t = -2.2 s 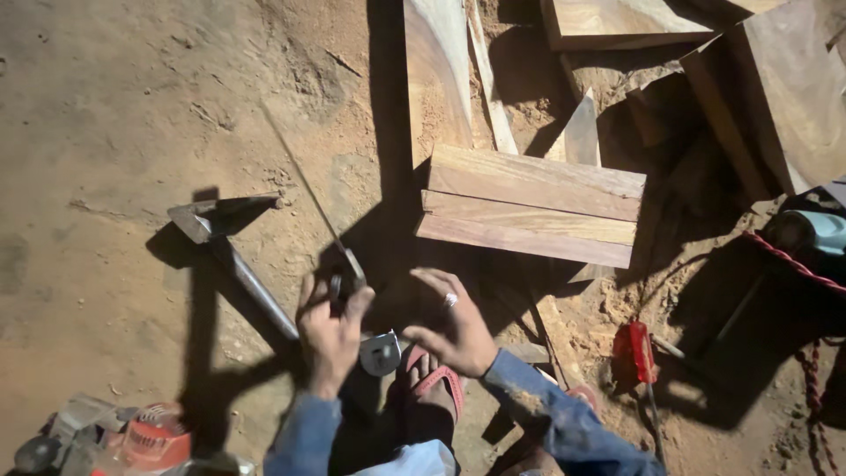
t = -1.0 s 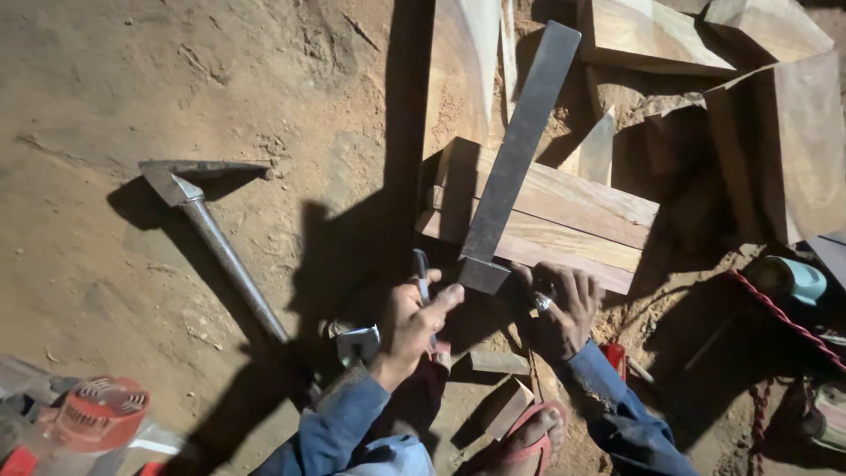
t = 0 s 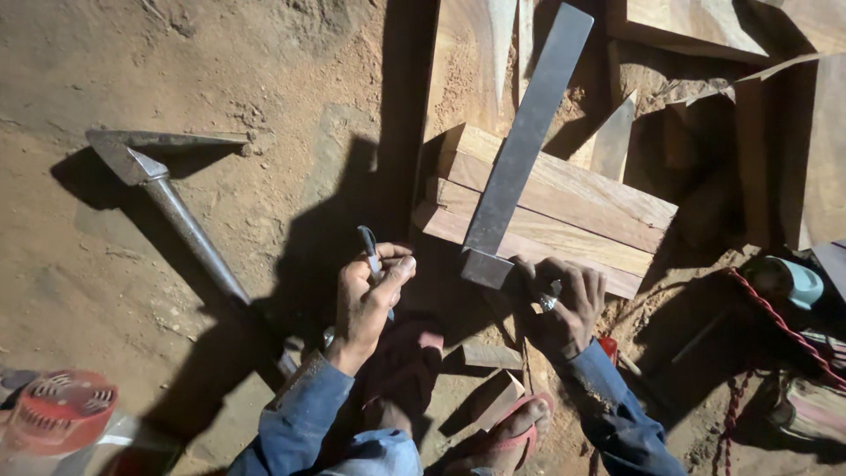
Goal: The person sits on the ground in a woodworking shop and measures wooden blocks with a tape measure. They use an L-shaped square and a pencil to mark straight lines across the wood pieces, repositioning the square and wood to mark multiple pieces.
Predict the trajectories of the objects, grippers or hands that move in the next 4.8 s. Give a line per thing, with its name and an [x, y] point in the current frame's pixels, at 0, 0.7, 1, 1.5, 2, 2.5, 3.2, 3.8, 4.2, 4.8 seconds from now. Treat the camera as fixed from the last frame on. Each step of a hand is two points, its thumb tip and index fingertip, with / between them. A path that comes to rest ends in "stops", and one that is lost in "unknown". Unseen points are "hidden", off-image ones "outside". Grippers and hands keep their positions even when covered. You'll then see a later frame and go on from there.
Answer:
metal L-shaped try square: [516, 165] [513, 150] [512, 141] [510, 141] [511, 145] [512, 140] [514, 144] [520, 147] [530, 147] [527, 147]
blue-grey marking pen: [375, 267] [356, 204] [387, 205] [401, 207] [398, 205] [397, 205] [414, 174] [472, 178] [489, 203] [456, 315]
left hand: [409, 260]/[411, 257] [400, 204]/[398, 191] [423, 205]/[420, 187] [438, 210]/[436, 187] [438, 213]/[436, 188] [438, 215]/[435, 188] [457, 168]/[453, 141] [499, 179]/[492, 133] [508, 211]/[498, 172] [479, 314]/[465, 276]
right hand: [517, 268]/[523, 261] [516, 280]/[520, 261] [520, 270]/[519, 264] [519, 276]/[522, 267] [519, 282]/[524, 270] [512, 277]/[528, 280] [514, 277]/[516, 261] [516, 280]/[517, 258] stops

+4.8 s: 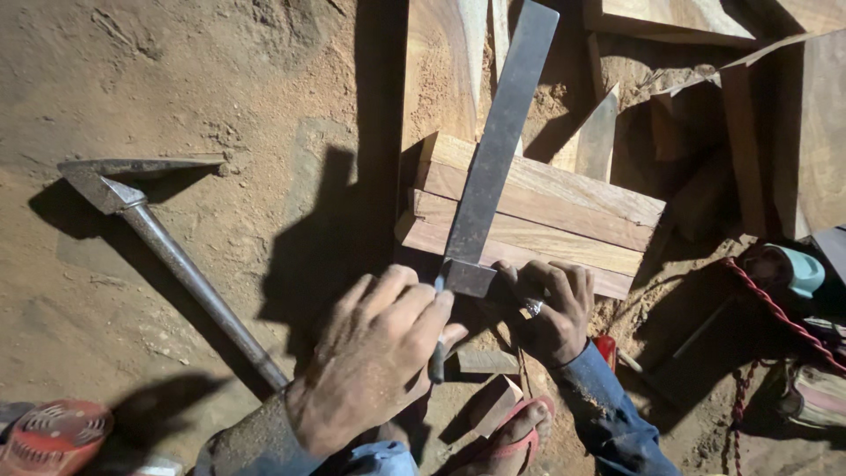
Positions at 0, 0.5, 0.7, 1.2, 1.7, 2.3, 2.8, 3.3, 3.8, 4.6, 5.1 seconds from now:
metal L-shaped try square: [490, 161] [491, 168] [490, 169] [492, 180] [285, 250] [285, 250] [285, 250] [285, 250] [285, 250] [253, 277] [240, 256]
blue-grey marking pen: [439, 331] [463, 187] [458, 222] [402, 321] [249, 269] [353, 249] [462, 285] [487, 244] [478, 210] [267, 245] [258, 216]
rectangular wooden block: [545, 193] [545, 193] [545, 193] [545, 193] [545, 193] [545, 193] [532, 185] [546, 160] [566, 133] [539, 241] [538, 236]
left hand: [462, 329]/[446, 290] [476, 203]/[476, 153] [483, 229]/[474, 181] [424, 318]/[412, 320] [285, 266]/[290, 267] [381, 255]/[363, 225] [492, 299]/[465, 304] [530, 242]/[503, 256] [525, 199]/[500, 208] [290, 249]/[242, 218] [276, 236]/[263, 234]
right hand: [500, 291]/[501, 265] [511, 294]/[506, 268] [508, 289]/[503, 266] [503, 284]/[508, 279] [368, 342]/[356, 324] [504, 290]/[521, 272] [519, 196]/[538, 141] [515, 142]/[532, 114] [539, 102]/[554, 65] [492, 282]/[517, 256] [414, 348]/[405, 319]

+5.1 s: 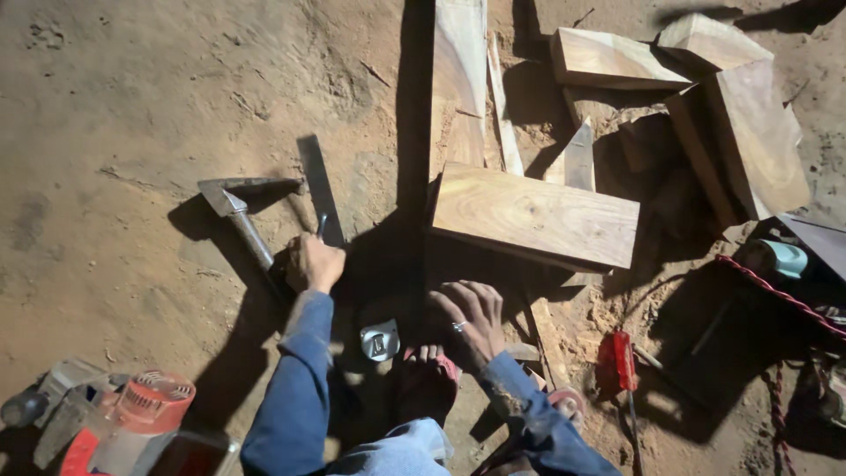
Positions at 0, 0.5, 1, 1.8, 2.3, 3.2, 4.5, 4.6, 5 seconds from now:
metal L-shaped try square: [324, 212] [394, 191] [449, 168] [473, 163] [465, 166] [481, 156] [536, 191] [553, 187] [791, 210]
blue-grey marking pen: [320, 230] [346, 249] [451, 183] [333, 220] [336, 229] [454, 245] [514, 256] [516, 257] [566, 279]
left hand: [332, 245]/[322, 245] [381, 245]/[363, 261] [477, 191]/[458, 197] [360, 204]/[355, 195] [360, 209]/[363, 205] [484, 246]/[465, 227] [518, 352]/[521, 279] [516, 349]/[516, 303] [512, 392]/[531, 325]
right hand: [443, 325]/[436, 292] [398, 322]/[379, 283] [480, 285]/[485, 262] [512, 266]/[513, 240] [507, 266]/[509, 239] [513, 267]/[511, 246] [521, 318]/[513, 285] [535, 316]/[515, 280] [588, 291]/[593, 253]

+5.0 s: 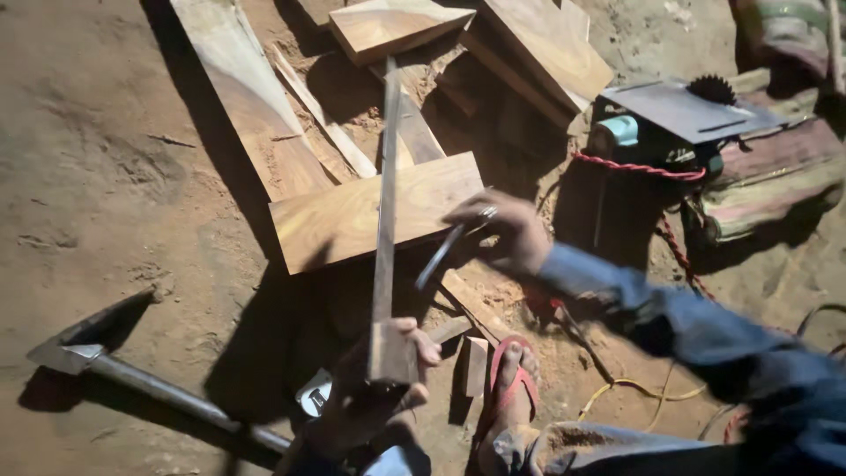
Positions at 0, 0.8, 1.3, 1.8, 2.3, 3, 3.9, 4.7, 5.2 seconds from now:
metal L-shaped try square: [386, 238] [425, 163] [421, 161] [423, 160] [422, 159] [423, 152] [426, 164] [102, 220] [269, 171]
blue-grey marking pen: [442, 255] [528, 216] [538, 223] [538, 222] [540, 222] [486, 167] [542, 172] hidden hidden
rectangular wooden block: [377, 212] [377, 212] [377, 212] [377, 212] [377, 212] [377, 212] [377, 212] [352, 169] [396, 200]
left hand: [425, 400]/[412, 330] [404, 284]/[411, 237] [402, 279]/[410, 232] [404, 279]/[413, 232] [403, 278]/[412, 231] [406, 278]/[416, 230] [404, 282]/[411, 237] [228, 323]/[207, 325] [307, 302]/[280, 266]
right hand: [467, 255]/[451, 222] [527, 215]/[520, 213] [535, 221]/[531, 221] [536, 221]/[531, 221] [539, 220]/[534, 219] [474, 173]/[476, 159] [527, 197]/[521, 186] [387, 242]/[379, 113] [483, 223]/[485, 142]

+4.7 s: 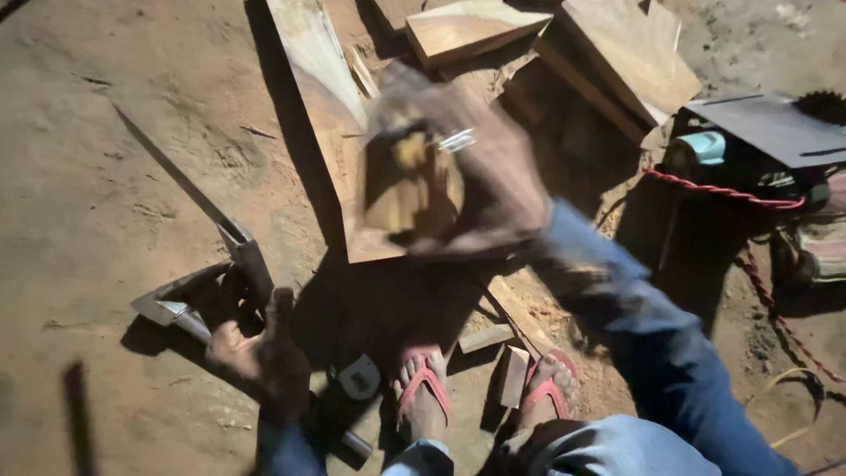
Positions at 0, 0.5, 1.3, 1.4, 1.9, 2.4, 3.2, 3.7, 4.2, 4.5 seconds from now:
metal L-shaped try square: [198, 198] [337, 166] [491, 161] [492, 159] [492, 158] [493, 158] [495, 156] [495, 160] [471, 215] [558, 235]
blue-grey marking pen: hidden hidden [627, 226] [625, 225] [620, 226] [618, 227] [557, 200] [604, 246] [520, 269] [474, 281]
rectangular wooden block: [410, 172] [450, 203] [443, 202] stops
left hand: [288, 299]/[270, 299] [358, 290]/[337, 254] [452, 277]/[466, 232] [451, 277]/[465, 232] [451, 273]/[465, 230] [452, 272]/[468, 230] [454, 271]/[469, 229] [455, 272]/[470, 232] [476, 325]/[461, 281] [511, 354]/[509, 312]
right hand: [436, 243]/[440, 121] [536, 233]/[547, 151] [617, 234]/[609, 218] [613, 232]/[604, 218] [604, 233]/[595, 219] [606, 230]/[593, 223] [538, 199]/[539, 185] [571, 266]/[574, 261] [457, 363]/[449, 318] [464, 363]/[453, 334]

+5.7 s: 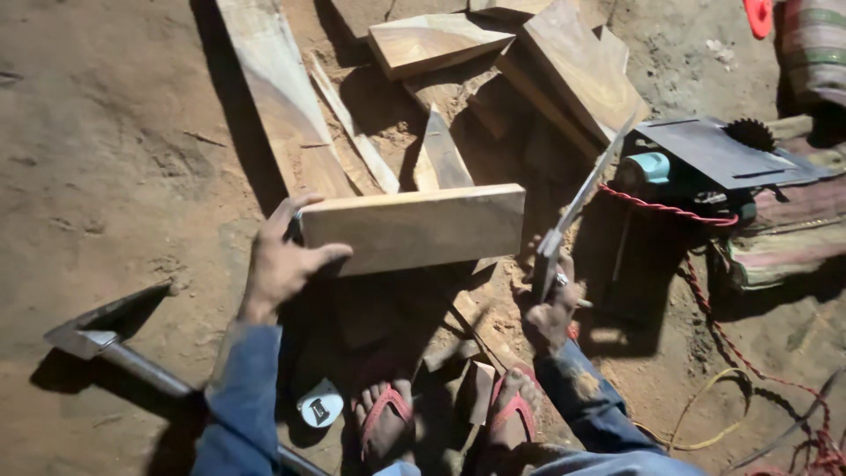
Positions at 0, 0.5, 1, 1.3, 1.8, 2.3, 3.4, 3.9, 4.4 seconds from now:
metal L-shaped try square: [576, 205] [561, 209] [557, 167] [423, 173] [375, 191] [369, 194] [362, 197] [363, 195] [374, 197]
blue-grey marking pen: [296, 222] [301, 251] [293, 243] [252, 268] [238, 287] [243, 290] [279, 252] [343, 242] [295, 316]
left hand: [348, 251]/[320, 199] [352, 259]/[303, 196] [323, 231]/[292, 205] [285, 249]/[251, 228] [270, 265]/[240, 247] [273, 269]/[246, 254] [287, 229]/[300, 221] [366, 224]/[351, 210] [315, 291]/[316, 296]
right hand: [524, 290]/[529, 277] [513, 295]/[514, 287] [515, 276]/[543, 247] [459, 285]/[460, 253] [428, 285]/[422, 263] [423, 282]/[417, 267] [419, 285]/[410, 270] [417, 275]/[413, 274] [429, 281]/[425, 263]

